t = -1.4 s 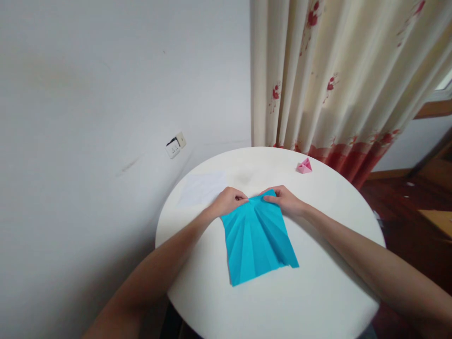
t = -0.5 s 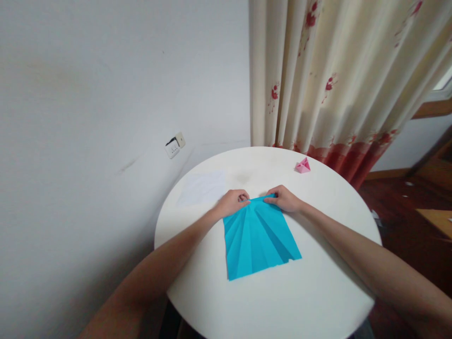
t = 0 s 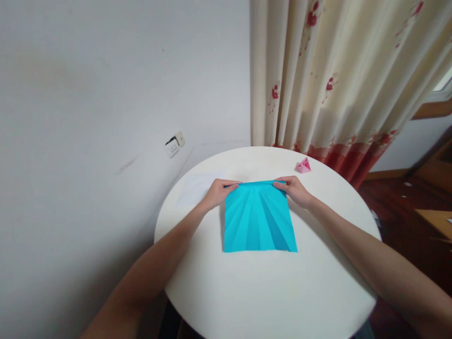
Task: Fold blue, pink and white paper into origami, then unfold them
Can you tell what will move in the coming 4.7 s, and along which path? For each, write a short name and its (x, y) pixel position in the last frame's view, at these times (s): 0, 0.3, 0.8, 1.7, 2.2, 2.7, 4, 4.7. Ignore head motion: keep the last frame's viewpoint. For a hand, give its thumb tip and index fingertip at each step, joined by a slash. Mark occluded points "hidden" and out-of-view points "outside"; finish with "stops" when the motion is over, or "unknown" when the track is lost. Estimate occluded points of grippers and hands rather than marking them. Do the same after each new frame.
blue creased paper sheet: (258, 217) (257, 218) (252, 251) (266, 222) (264, 217) (260, 207) (259, 190) (258, 188)
left hand: (240, 186)/(242, 184) (237, 191)/(241, 189) (247, 211)/(243, 217) (241, 209)/(246, 181) (244, 186)/(244, 194) (244, 188)/(247, 192) (242, 186)/(242, 176) (237, 179)/(223, 162)
right hand: (274, 185)/(271, 187) (275, 185)/(271, 185) (263, 204)/(255, 206) (275, 186)/(269, 184) (275, 182)/(274, 185) (279, 175)/(278, 184) (275, 179)/(274, 170) (277, 177)/(290, 155)

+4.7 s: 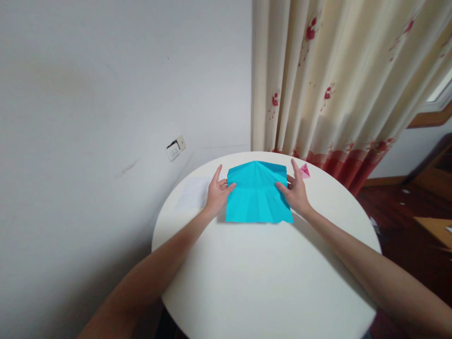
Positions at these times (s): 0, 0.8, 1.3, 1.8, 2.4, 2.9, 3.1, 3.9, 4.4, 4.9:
blue creased paper sheet: (258, 193) (252, 204) (250, 203) (236, 173) (197, 169) (199, 181) (199, 185) (210, 180) (211, 175) (205, 176)
left hand: (238, 184)/(224, 167) (232, 182)/(236, 186) (228, 180)/(230, 184) (216, 155)/(217, 160) (174, 183)/(178, 186) (199, 180)/(202, 177) (209, 188)/(209, 181) (204, 174)/(205, 170) (217, 186)/(219, 178) (210, 183)/(209, 175)
right hand: (277, 183)/(290, 161) (273, 186)/(276, 195) (271, 185)/(275, 194) (258, 157)/(260, 167) (219, 180)/(211, 181) (218, 190)/(211, 193) (219, 200)/(216, 202) (215, 196)/(214, 188) (216, 198)/(215, 187) (280, 168)/(277, 164)

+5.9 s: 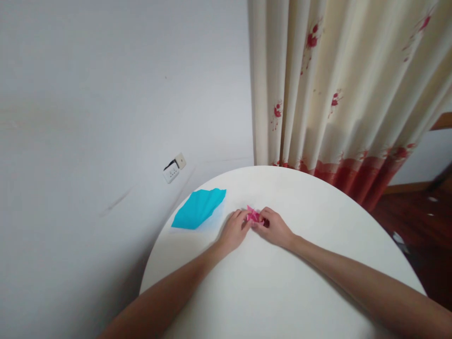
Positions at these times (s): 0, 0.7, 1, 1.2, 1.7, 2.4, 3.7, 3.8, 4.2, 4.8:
pink origami paper: (253, 216) (252, 215) (250, 216) (250, 216) (263, 213) (254, 214) (255, 221) (255, 222) (255, 225) (255, 227)
left hand: (250, 221)/(253, 216) (249, 215)/(250, 218) (245, 208)/(247, 210) (243, 206)/(243, 209) (264, 228)/(264, 216) (255, 218)/(258, 208) (253, 220)/(258, 217) (254, 221)/(259, 216) (256, 225)/(260, 220) (254, 226)/(255, 228)
right hand: (255, 224)/(261, 227) (260, 219)/(261, 220) (259, 219)/(260, 220) (260, 216)/(261, 222) (267, 213)/(269, 219) (257, 222)/(255, 219) (258, 236)/(254, 240) (258, 237)/(254, 240) (258, 237)/(256, 241) (260, 235)/(260, 241)

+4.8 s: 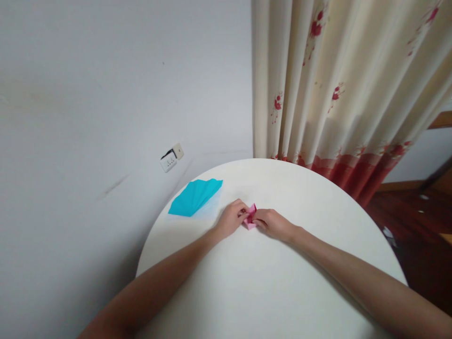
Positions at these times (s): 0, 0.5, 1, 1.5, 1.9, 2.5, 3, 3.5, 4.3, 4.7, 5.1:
pink origami paper: (250, 217) (250, 215) (250, 215) (248, 206) (253, 199) (260, 202) (258, 207) (257, 207) (255, 210) (246, 205) (254, 205)
left hand: (248, 214)/(249, 216) (249, 209)/(247, 212) (248, 208)/(248, 210) (241, 199)/(239, 203) (239, 199)/(234, 202) (255, 217)/(253, 208) (253, 211)/(248, 212) (249, 206)/(252, 213) (251, 208)/(253, 206) (250, 204)/(246, 203) (255, 214)/(257, 213)
right hand: (254, 221)/(253, 227) (251, 227)/(249, 230) (252, 225)/(249, 227) (258, 214)/(257, 217) (271, 202)/(271, 203) (274, 199)/(276, 200) (266, 199)/(268, 191) (263, 201)/(266, 191) (261, 204)/(261, 195) (264, 200)/(265, 200) (257, 213)/(260, 194)

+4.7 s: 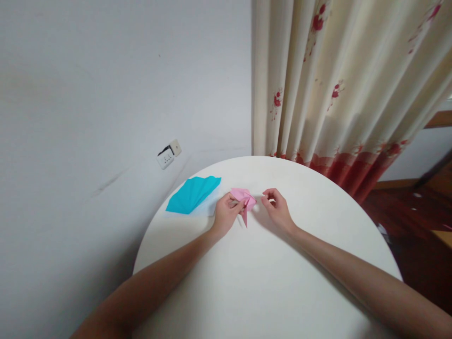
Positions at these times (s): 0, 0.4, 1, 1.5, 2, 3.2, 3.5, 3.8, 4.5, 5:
pink origami paper: (244, 202) (252, 202) (260, 206) (250, 204) (255, 207) (258, 204) (257, 207) (257, 208) (259, 207) (253, 209)
left hand: (248, 200)/(244, 199) (253, 210)/(255, 209) (249, 206)/(255, 198) (246, 208)/(251, 209) (251, 212)/(258, 206) (256, 216)/(258, 203) (251, 217)/(259, 206) (249, 216)/(259, 206) (253, 215)/(258, 199) (245, 213)/(255, 201)
right hand: (262, 197)/(263, 196) (255, 209)/(258, 191) (260, 208)/(257, 209) (258, 200)/(256, 215) (261, 198)/(261, 211) (263, 206)/(260, 202) (265, 206)/(264, 204) (263, 208)/(259, 205) (265, 203)/(261, 205) (260, 202)/(254, 201)

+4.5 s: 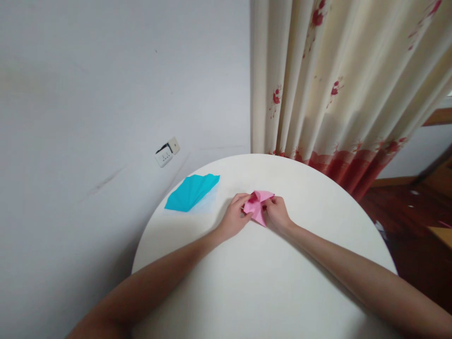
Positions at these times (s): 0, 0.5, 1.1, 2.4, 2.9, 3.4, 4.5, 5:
pink origami paper: (257, 204) (250, 206) (260, 200) (244, 200) (245, 200) (247, 202) (248, 197) (245, 199)
left hand: (251, 213)/(256, 197) (243, 210)/(253, 198) (246, 208)/(259, 204) (241, 202)/(242, 210) (243, 202)/(240, 210) (239, 196)/(240, 203) (233, 191)/(224, 188) (232, 196)/(228, 200)
right hand: (263, 200)/(259, 203) (258, 199)/(252, 199) (271, 192)/(270, 201) (248, 210)/(248, 207) (255, 201)/(253, 204) (261, 200)/(257, 195) (259, 196)/(260, 200) (259, 198)/(259, 204)

